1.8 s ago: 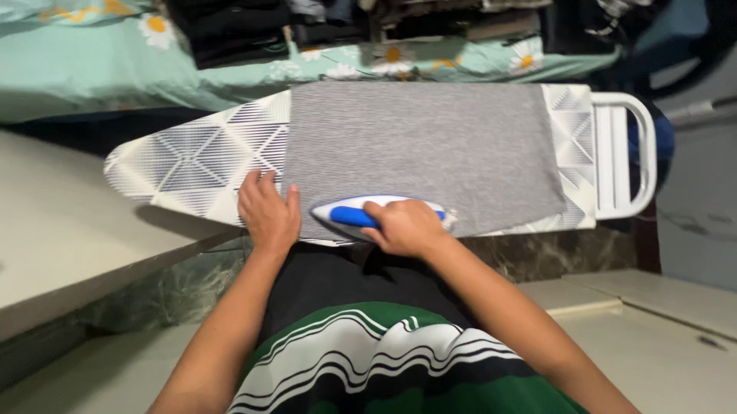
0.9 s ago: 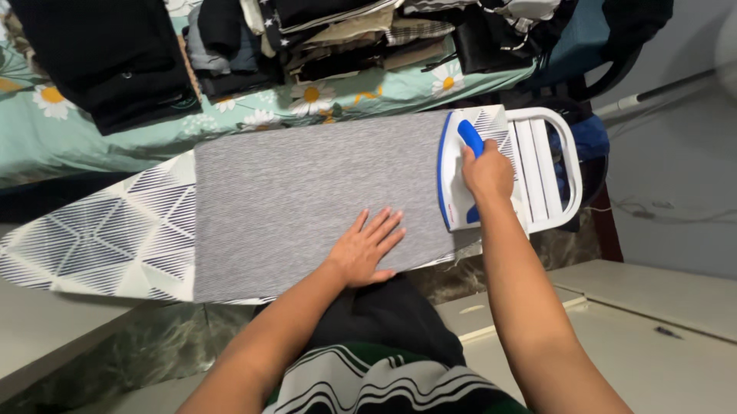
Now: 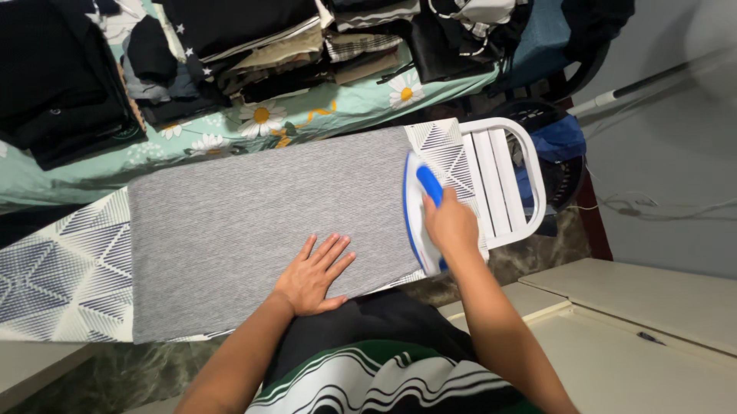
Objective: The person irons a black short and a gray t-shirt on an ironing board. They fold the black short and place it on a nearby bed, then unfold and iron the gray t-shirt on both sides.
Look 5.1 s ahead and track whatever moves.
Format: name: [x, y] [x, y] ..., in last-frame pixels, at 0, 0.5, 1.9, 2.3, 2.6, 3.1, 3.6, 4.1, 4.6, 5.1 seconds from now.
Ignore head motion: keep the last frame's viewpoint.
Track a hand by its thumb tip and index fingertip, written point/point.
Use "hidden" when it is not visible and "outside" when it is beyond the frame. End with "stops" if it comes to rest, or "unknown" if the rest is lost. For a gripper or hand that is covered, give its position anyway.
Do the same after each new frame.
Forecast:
blue and white iron: [424, 213] [432, 193] [538, 214] [530, 216] stops
gray sleeveless t-shirt: [273, 230] [273, 230] [273, 230] [273, 230] [294, 227] [292, 230] [303, 254] [303, 225] [306, 225] [301, 234]
left hand: [343, 299]/[352, 253] [347, 298]/[355, 252] [348, 297]/[349, 249] [209, 255]/[156, 244] [160, 271]/[138, 279] [136, 307]/[136, 309] [196, 391]/[184, 381] [192, 357]/[175, 364] [154, 227]/[137, 234] [145, 222]/[137, 226]
right hand: [425, 199]/[444, 199] [431, 173]/[449, 174] [523, 221]/[546, 212] [467, 245]/[489, 234] [433, 216]/[450, 207] [456, 235]/[456, 236] [456, 295]/[460, 295] [446, 279]/[454, 278] [412, 163]/[424, 168] [408, 157]/[412, 145]

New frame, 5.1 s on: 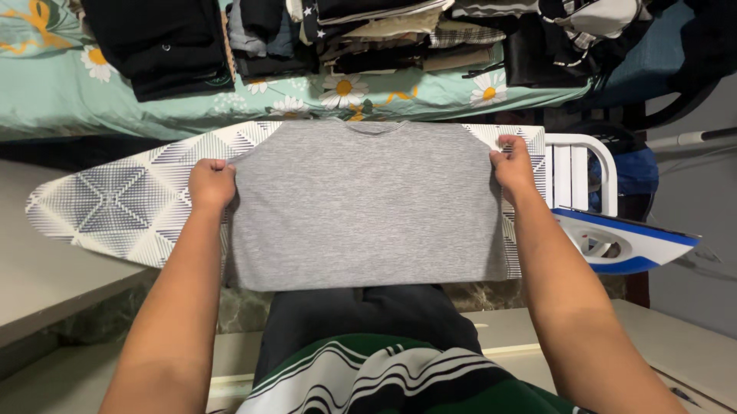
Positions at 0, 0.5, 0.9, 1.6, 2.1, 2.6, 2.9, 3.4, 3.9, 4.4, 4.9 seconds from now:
blue and white iron: [622, 241] [622, 241] [622, 241] [622, 241] [605, 237] [480, 224] [484, 190] [488, 191] [471, 242] [453, 201] [432, 174]
gray sleeveless t-shirt: [365, 207] [363, 207] [372, 205] [379, 202] [393, 209] [354, 199] stops
left hand: [232, 165]/[223, 167] [228, 166]/[219, 161] [247, 159]/[233, 139] [488, 154]/[495, 154] [489, 144]/[496, 140] [394, 203]/[386, 172] [378, 224]/[362, 184] [376, 225]/[359, 183] stops
right hand: [492, 152]/[499, 141] [483, 154]/[485, 149] [489, 156]/[502, 142] [561, 260]/[592, 266] [600, 273]/[613, 261] [482, 236]/[504, 210] [489, 192]/[514, 165] [497, 191]/[520, 167] [480, 249]/[495, 218] [462, 202]/[478, 173] [438, 171]/[455, 141]

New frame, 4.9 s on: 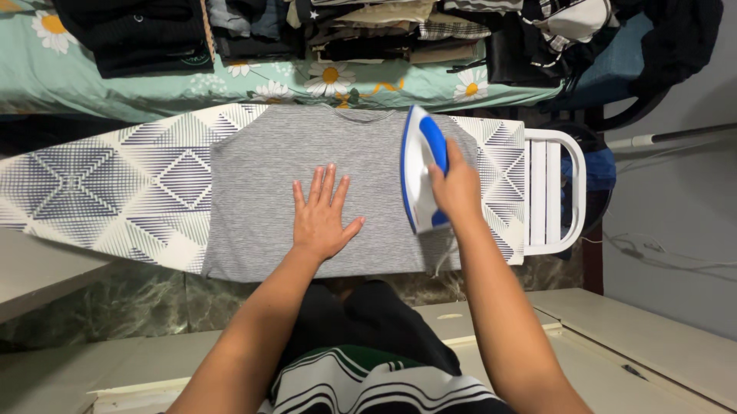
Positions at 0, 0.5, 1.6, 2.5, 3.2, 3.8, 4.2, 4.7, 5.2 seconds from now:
blue and white iron: [425, 170] [418, 241] [297, 253] [229, 239] [232, 235] [296, 177] [272, 222] [258, 196] [258, 213]
left hand: [362, 219]/[345, 175] [204, 223]/[168, 198] [211, 272]/[209, 268] [212, 264]/[202, 282] [204, 270]/[191, 279] [245, 221]/[224, 181] [215, 237]/[193, 194] [213, 253]/[193, 208] [215, 250]/[194, 207]
right hand: [432, 167]/[449, 139] [434, 252]/[435, 218] [327, 270]/[295, 244] [263, 253]/[229, 231] [260, 248]/[232, 221] [307, 177]/[313, 142] [290, 235]/[286, 198] [271, 198]/[271, 159] [274, 228]/[272, 190]

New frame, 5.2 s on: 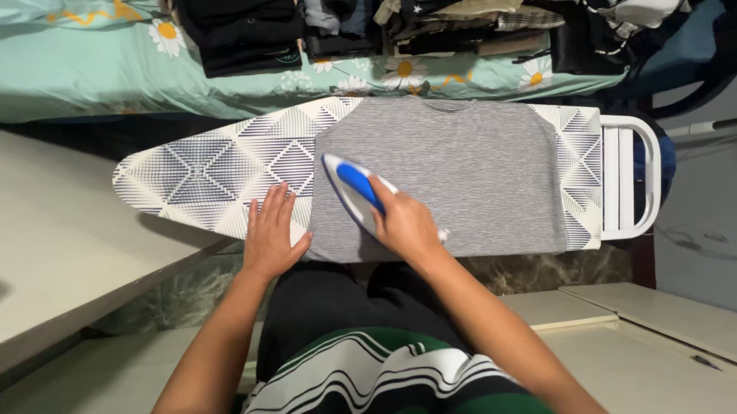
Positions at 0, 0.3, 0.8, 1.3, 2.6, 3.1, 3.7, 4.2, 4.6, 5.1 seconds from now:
blue and white iron: [363, 198] [401, 220] [399, 149] [374, 172] [487, 189] [481, 225] [541, 226] [495, 243] [553, 236] [547, 212]
left hand: [309, 236]/[291, 195] [319, 234]/[292, 188] [360, 201]/[338, 163] [360, 199]/[334, 164] [359, 197]/[335, 164] [357, 199]/[332, 164] [355, 197]/[332, 162] [423, 218]/[409, 178] [440, 246]/[435, 201] [440, 248]/[437, 203]
right hand: [373, 213]/[372, 177] [411, 235]/[414, 200] [409, 150]/[416, 116] [385, 183]/[386, 146] [497, 190]/[515, 164] [491, 235]/[504, 208] [550, 234]/[555, 205] [497, 266]/[487, 235] [563, 241]/[578, 215] [558, 214]/[577, 191]

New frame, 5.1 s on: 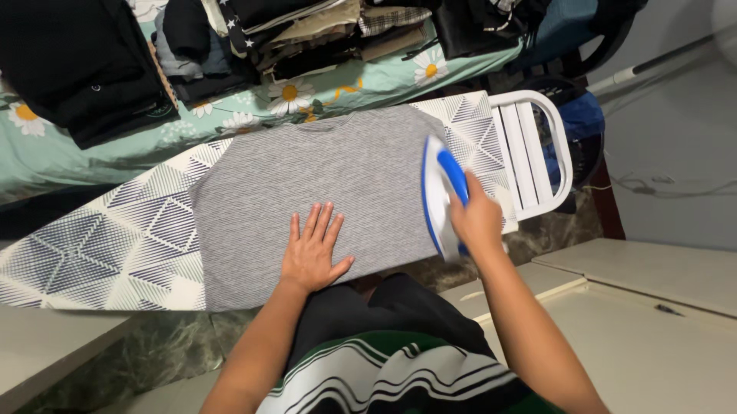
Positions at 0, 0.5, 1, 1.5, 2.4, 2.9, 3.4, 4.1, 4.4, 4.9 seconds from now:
blue and white iron: [444, 198] [410, 160] [434, 211] [440, 196] [419, 232] [396, 172] [354, 185] [293, 255] [240, 199] [377, 232]
left hand: [351, 258]/[338, 213] [352, 260]/[338, 215] [349, 261]/[336, 216] [348, 261]/[336, 216] [292, 256]/[253, 222] [231, 253]/[183, 232] [196, 227]/[174, 220] [174, 223]/[185, 219] [183, 223]/[183, 217] [210, 222]/[192, 214]
right hand: [454, 198]/[468, 170] [418, 156]/[426, 124] [443, 213]/[450, 181] [450, 198]/[463, 169] [431, 238]/[431, 206] [401, 169]/[405, 135] [367, 183]/[362, 151] [315, 266]/[292, 241] [250, 197]/[241, 162] [390, 236]/[396, 201]

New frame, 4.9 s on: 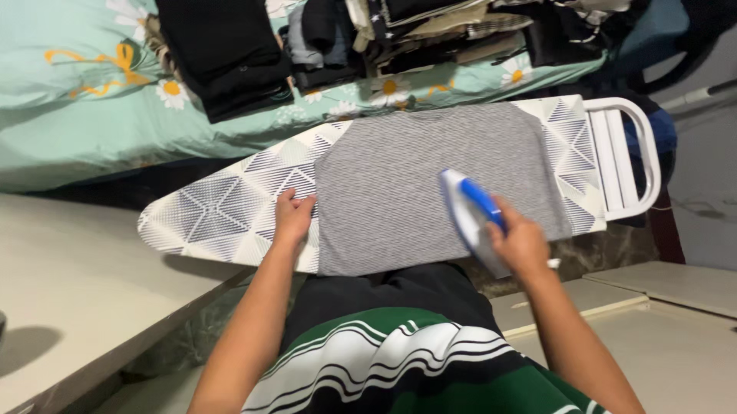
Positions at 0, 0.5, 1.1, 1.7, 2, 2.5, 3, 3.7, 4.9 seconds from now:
blue and white iron: [476, 222] [518, 218] [677, 186] [679, 174] [667, 184] [659, 193] stops
gray sleeveless t-shirt: [435, 187] [435, 187] [435, 187] [435, 187] [435, 187] [435, 187] [430, 188] [444, 213] [444, 213]
left hand: [313, 198]/[293, 190] [347, 211]/[310, 188] [449, 216]/[420, 185] [447, 229]/[419, 200] [446, 229]/[418, 200] [400, 217]/[367, 195] [328, 208]/[308, 213] [327, 272]/[326, 286] [382, 183]/[359, 171]
right hand: [488, 227]/[497, 195] [523, 222]/[530, 194] [674, 210]/[693, 194] [655, 196]/[677, 184] [645, 200]/[660, 191] [637, 216]/[663, 225] [541, 198]/[549, 200] [571, 248]/[573, 252] [515, 151]/[523, 147]

